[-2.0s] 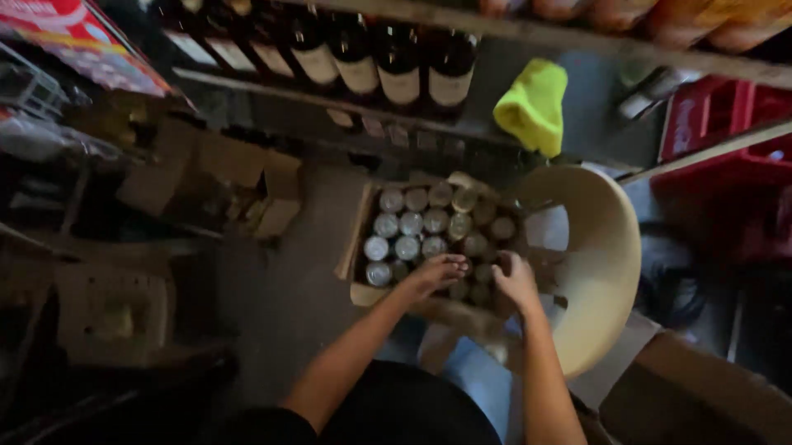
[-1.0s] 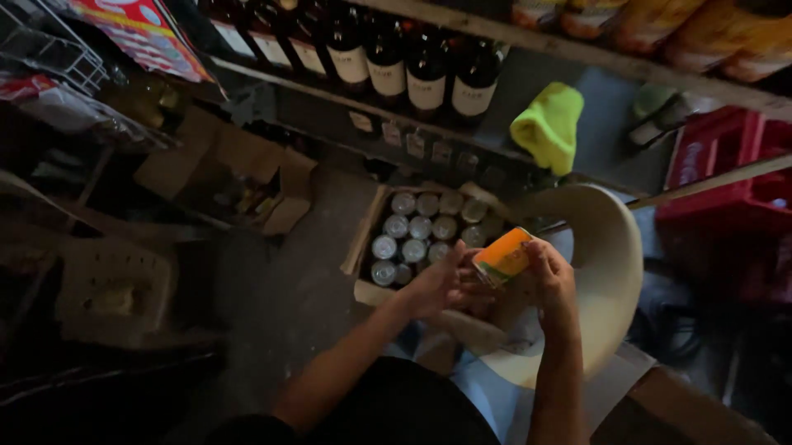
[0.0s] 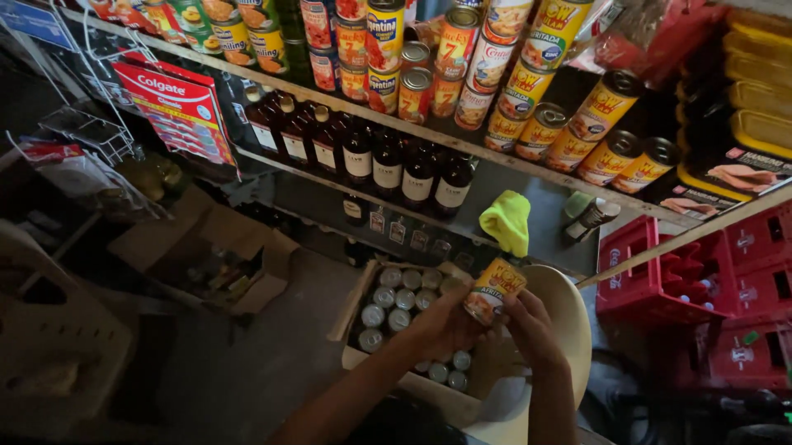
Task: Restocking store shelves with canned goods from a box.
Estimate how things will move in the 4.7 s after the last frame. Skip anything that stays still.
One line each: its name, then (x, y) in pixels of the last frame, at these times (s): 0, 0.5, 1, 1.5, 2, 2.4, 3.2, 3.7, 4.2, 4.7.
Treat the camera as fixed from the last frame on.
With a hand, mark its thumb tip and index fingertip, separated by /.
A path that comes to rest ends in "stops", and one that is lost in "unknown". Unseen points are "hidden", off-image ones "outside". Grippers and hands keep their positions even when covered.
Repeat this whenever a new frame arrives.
yellow-labeled food can: (493, 292) (485, 279) (490, 224) (486, 158) (501, 174) (511, 187) (505, 135) (490, 110) (486, 102) (491, 106)
yellow-labeled food can: (554, 31) (554, 31) (554, 31) outside (586, 101) (589, 125) (552, 82) (511, 51) (509, 39) (514, 42)
left hand: (466, 281)/(494, 301) (464, 276)/(479, 288) (488, 234)/(488, 211) (489, 167)/(487, 154) (506, 198)/(499, 157) (518, 215)/(509, 160) (504, 161)/(500, 90) (484, 114)/(484, 54) (487, 112)/(486, 57) (492, 126)/(486, 67)
right hand: (510, 296)/(496, 292) (494, 280)/(484, 273) (521, 214)/(512, 210) (547, 32)/outside (547, 135)/(590, 88) (541, 166)/(574, 118) (501, 143)/(525, 109) (481, 112)/(512, 78) (493, 88)/(544, 51) (491, 97)/(547, 46)

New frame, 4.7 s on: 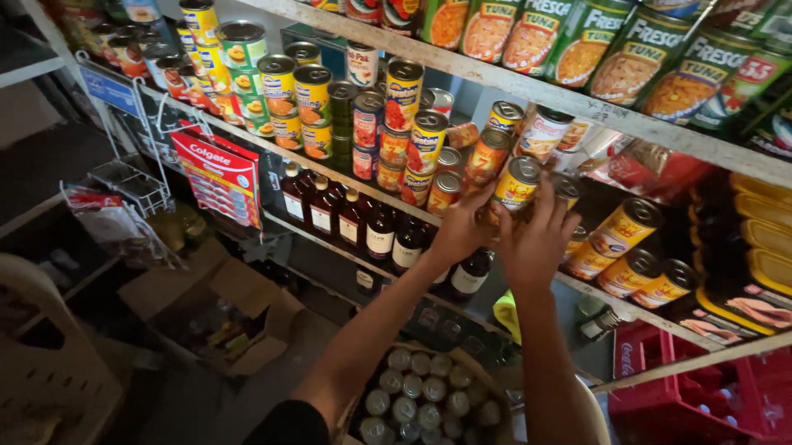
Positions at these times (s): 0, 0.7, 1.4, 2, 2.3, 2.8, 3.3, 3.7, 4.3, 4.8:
yellow-labeled food can: (497, 215) (568, 283) (647, 296) (575, 319) (559, 325) (548, 329) (538, 328) (542, 324) (538, 328) (545, 329)
yellow-labeled food can: (516, 184) (603, 240) (681, 268) (588, 280) (573, 284) (563, 289) (550, 289) (553, 285) (549, 289) (561, 290)
yellow-labeled food can: (663, 283) (663, 283) (663, 283) (663, 283) (663, 283) (668, 258) (672, 260) (681, 279) (688, 229) (667, 222)
left hand: (498, 230)/(494, 180) (569, 285)/(573, 225) (649, 324)/(664, 250) (590, 327)/(591, 260) (570, 330)/(573, 270) (560, 333)/(565, 276) (551, 334)/(559, 281) (553, 333)/(559, 278) (547, 334)/(557, 280) (561, 336)/(570, 281)
right hand: (498, 209)/(548, 175) (570, 266)/(660, 221) (656, 292)/(745, 254) (629, 318)/(639, 276) (607, 298)/(619, 266) (624, 273)/(690, 257) (650, 270)/(681, 259) (663, 281)/(676, 277) (696, 235)/(720, 236) (674, 225)/(701, 220)

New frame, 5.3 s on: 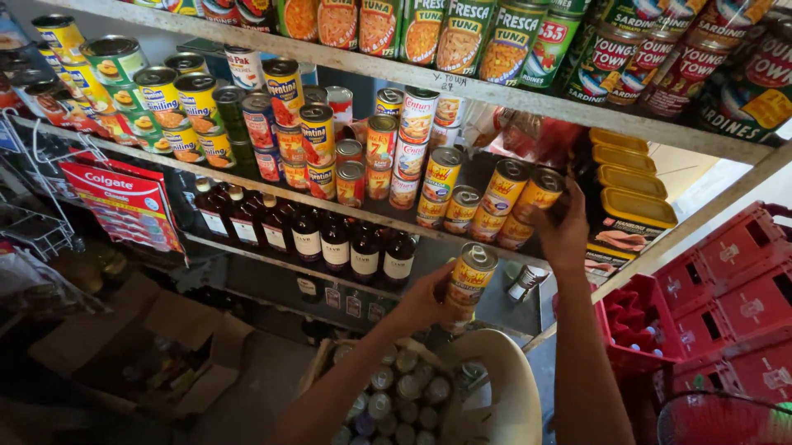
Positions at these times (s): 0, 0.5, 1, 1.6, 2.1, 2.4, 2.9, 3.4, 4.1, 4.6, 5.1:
yellow-labeled food can: (458, 311) (449, 314) (450, 317) (455, 319) (514, 297) (544, 255) (557, 226) (559, 220) (562, 225) (553, 208) (542, 197)
yellow-labeled food can: (470, 274) (462, 275) (462, 279) (468, 279) (531, 257) (565, 229) (574, 194) (574, 187) (589, 187) (575, 177) (561, 168)
left hand: (468, 316)/(471, 265) (459, 315)/(463, 265) (461, 322)/(465, 270) (462, 321)/(462, 262) (527, 299)/(527, 249) (568, 263)/(556, 207) (570, 222)/(545, 176) (565, 222)/(548, 206) (565, 191)/(591, 159) (575, 160)/(580, 153) (576, 144)/(581, 133)
right hand: (531, 208)/(567, 173) (527, 206)/(541, 188) (530, 206)/(554, 193) (529, 217)/(566, 198) (535, 269)/(579, 225) (569, 239)/(588, 211) (583, 200)/(598, 175) (571, 195)/(589, 171) (587, 229)/(593, 210) (534, 246)/(539, 213) (515, 220)/(524, 211)

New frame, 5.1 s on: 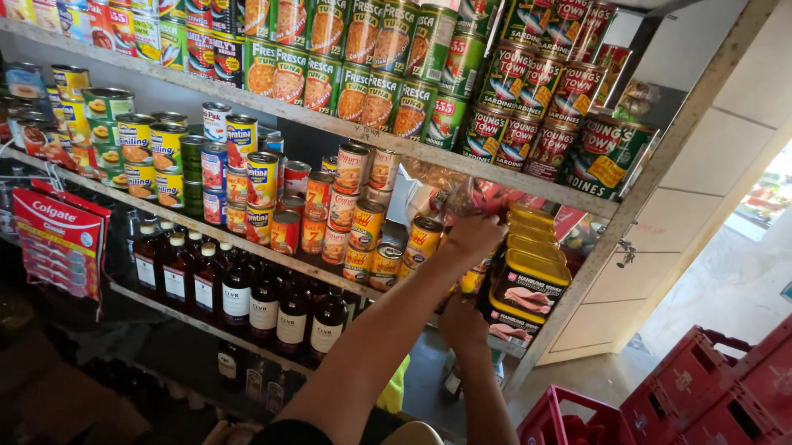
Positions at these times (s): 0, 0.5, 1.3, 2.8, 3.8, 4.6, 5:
yellow-labeled food can: (486, 256) (486, 256) (472, 263) stops
left hand: (495, 234)/(501, 227) (491, 241)/(493, 231) (351, 292)/(351, 260) (386, 363)/(396, 319) outside outside outside
right hand: (446, 303)/(457, 297) (453, 317)/(467, 288) (391, 330)/(404, 304) (428, 346)/(452, 322) outside outside outside

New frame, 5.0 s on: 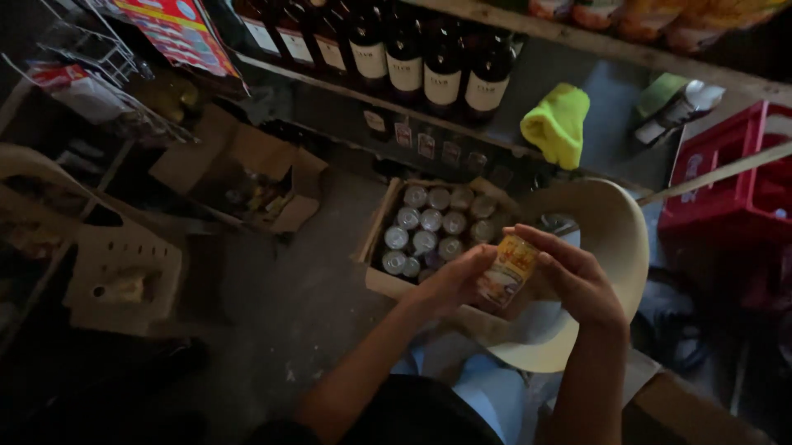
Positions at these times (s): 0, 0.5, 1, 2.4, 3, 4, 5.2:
yellow-labeled food can: (506, 272) (458, 304) (454, 296) (573, 204) outside outside hidden
left hand: (488, 249)/(506, 252) (474, 251)/(484, 257) (459, 250)/(485, 260) (502, 217)/(495, 201) (634, 137)/(648, 85) outside (432, 294)/(424, 272)
right hand: (540, 255)/(522, 230) (524, 248)/(498, 222) (512, 253)/(494, 229) (539, 213)/(544, 186) outside outside (439, 291)/(440, 288)

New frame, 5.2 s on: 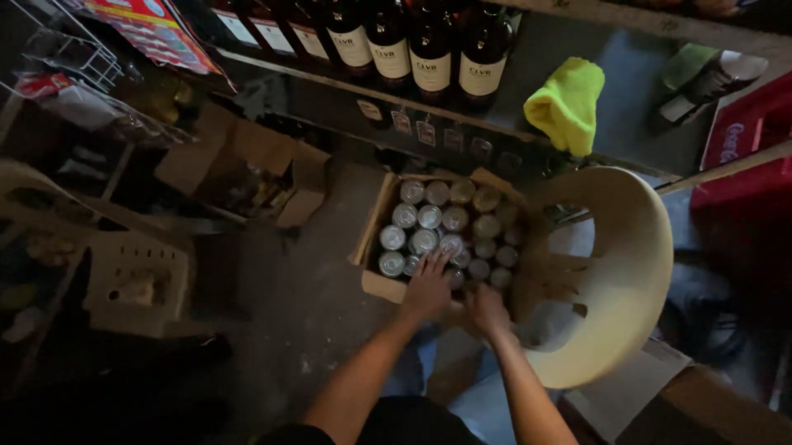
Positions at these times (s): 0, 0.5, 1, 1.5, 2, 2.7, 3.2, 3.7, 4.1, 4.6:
yellow-labeled food can: hidden hidden hidden (517, 234) (530, 263) (607, 258) (609, 254) (580, 252) (577, 235) (613, 196)
left hand: (459, 300)/(450, 275) (454, 285)/(461, 266) (460, 276)/(481, 251) (464, 288)/(468, 277) (513, 283)/(510, 223) (552, 237)/(589, 230) (573, 260)/(594, 182) (549, 257)/(558, 182) (553, 249)/(549, 163) (623, 238)/(592, 128)
right hand: (466, 292)/(467, 288) (480, 259)/(494, 225) (494, 271)/(478, 238) (519, 243)/(521, 237) (536, 268)/(544, 265) (697, 267)/(652, 198) (691, 243)/(621, 206) (651, 249)/(593, 205) (601, 243)/(579, 188) (605, 248)/(620, 187)

